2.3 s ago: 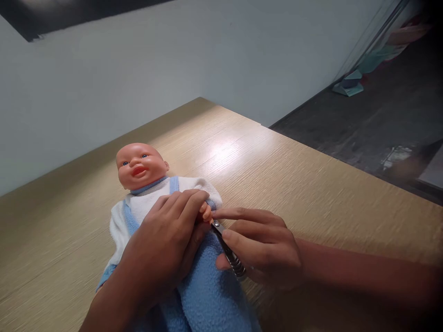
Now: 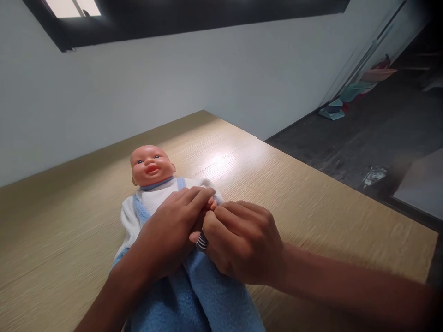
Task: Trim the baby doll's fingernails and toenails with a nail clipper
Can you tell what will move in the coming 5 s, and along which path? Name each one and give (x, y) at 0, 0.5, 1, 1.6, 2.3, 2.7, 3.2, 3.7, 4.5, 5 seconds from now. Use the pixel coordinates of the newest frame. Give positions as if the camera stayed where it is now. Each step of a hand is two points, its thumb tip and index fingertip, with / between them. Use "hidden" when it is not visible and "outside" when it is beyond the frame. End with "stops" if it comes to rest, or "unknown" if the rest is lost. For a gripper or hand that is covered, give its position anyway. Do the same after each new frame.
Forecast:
metal nail clipper: (204, 236) (221, 229) (216, 229) (209, 224) (212, 222) (211, 223) (207, 222) (215, 205) (218, 201) (216, 214)
left hand: (212, 213)/(221, 201) (211, 208)/(218, 205) (212, 207)/(219, 206) (215, 210)/(223, 202) (209, 203)/(213, 208) (209, 203)/(214, 207) (209, 205)/(212, 195) (208, 208)/(210, 213) (210, 211)/(211, 214) (207, 212)/(213, 216)
right hand: (199, 227)/(210, 234) (209, 243)/(219, 222) (203, 235)/(215, 225) (208, 218)/(216, 228) (205, 221)/(213, 217) (210, 219)/(211, 221) (204, 218)/(213, 227) (207, 214)/(216, 205) (211, 218)/(215, 207) (213, 219)/(214, 212)

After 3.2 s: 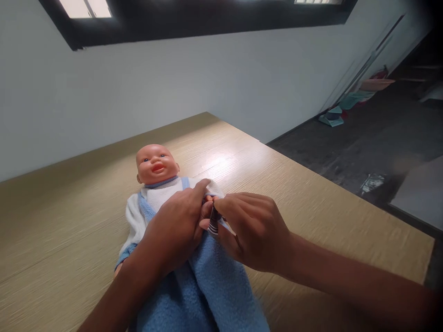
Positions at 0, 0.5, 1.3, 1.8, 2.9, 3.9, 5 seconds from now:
metal nail clipper: (214, 219) (222, 203) (224, 200) (221, 213) outside hidden hidden
baby doll in blue overalls: (181, 249) (181, 245) (180, 243) (180, 243) (185, 260) (177, 293) outside
left hand: (214, 204)/(216, 194) (213, 207)/(214, 212) (215, 210)/(215, 213) (212, 211)/(217, 216) (214, 215)/(209, 214) outside unknown
right hand: (211, 216)/(219, 225) (213, 213)/(223, 203) (216, 216)/(221, 206) (218, 218)/(220, 211) outside unknown

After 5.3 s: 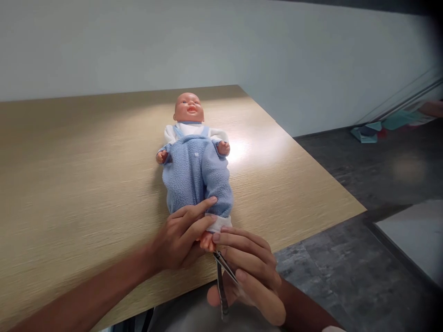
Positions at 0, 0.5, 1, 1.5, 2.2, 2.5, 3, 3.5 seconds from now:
metal nail clipper: (224, 276) (219, 275) (215, 275) (226, 267) (217, 272) (208, 278) (213, 263) (209, 264)
right hand: (217, 298)/(227, 273) (209, 292)/(226, 285) (208, 274)/(214, 276) (217, 293)/(241, 249) (207, 294)/(217, 268) (194, 287)/(200, 254) (204, 284)/(216, 252) (203, 275)/(209, 256)

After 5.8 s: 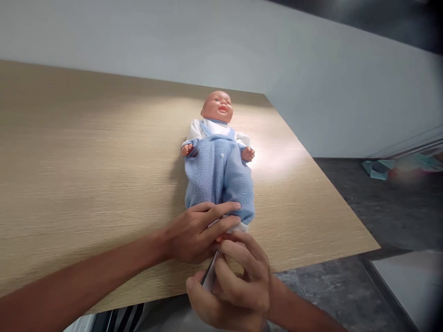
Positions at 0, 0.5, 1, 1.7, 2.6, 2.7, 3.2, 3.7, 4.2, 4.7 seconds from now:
metal nail clipper: hidden (213, 272) (233, 252) (222, 246) (212, 235) (232, 231) (233, 250) (238, 252) (242, 257) (234, 258)
left hand: (228, 242)/(253, 223) (227, 244)/(247, 223) (222, 247)/(241, 221) (219, 245)/(241, 220) (219, 247)/(226, 233) (221, 243)/(235, 225) (217, 241)/(236, 215) (219, 247)/(221, 235) (210, 241)/(224, 223) (217, 234)/(215, 229)

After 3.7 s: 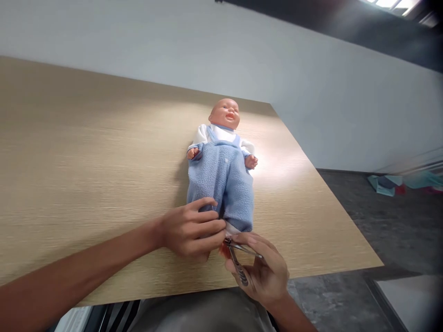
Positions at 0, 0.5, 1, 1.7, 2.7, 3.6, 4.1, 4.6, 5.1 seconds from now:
metal nail clipper: (237, 255) (241, 261) (233, 261) (240, 262) (233, 258) (230, 259) (224, 261) stops
left hand: (219, 249)/(221, 239) (210, 244)/(224, 227) (218, 237)/(216, 233) (225, 238)/(228, 207) (224, 237)/(226, 227) (224, 236)/(225, 229) (224, 236)/(227, 227) (225, 241)/(226, 224) (221, 238)/(223, 223)
right hand: (227, 257)/(240, 236) (236, 272)/(244, 246) (227, 269)/(231, 257) (237, 256)/(242, 264) (237, 253)/(233, 258) (235, 252)/(223, 245) (226, 263)/(217, 275) unknown

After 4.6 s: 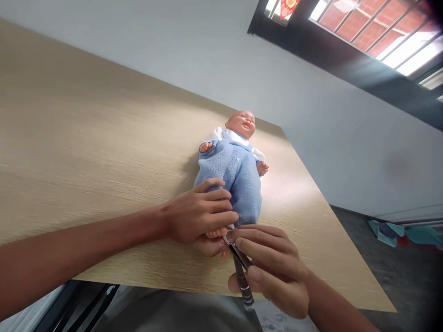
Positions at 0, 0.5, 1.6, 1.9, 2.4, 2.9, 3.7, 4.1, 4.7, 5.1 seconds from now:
metal nail clipper: (227, 255) (224, 257) (216, 259) (215, 258) (219, 263) (214, 255) stops
left hand: (230, 235)/(232, 220) (226, 233)/(228, 219) (225, 229)/(224, 220) (223, 227)/(225, 219) (220, 234)/(228, 214) (224, 222)/(219, 215) (227, 221)/(221, 216) (227, 222)/(225, 216) (207, 233)/(227, 209) (212, 232)/(226, 212)

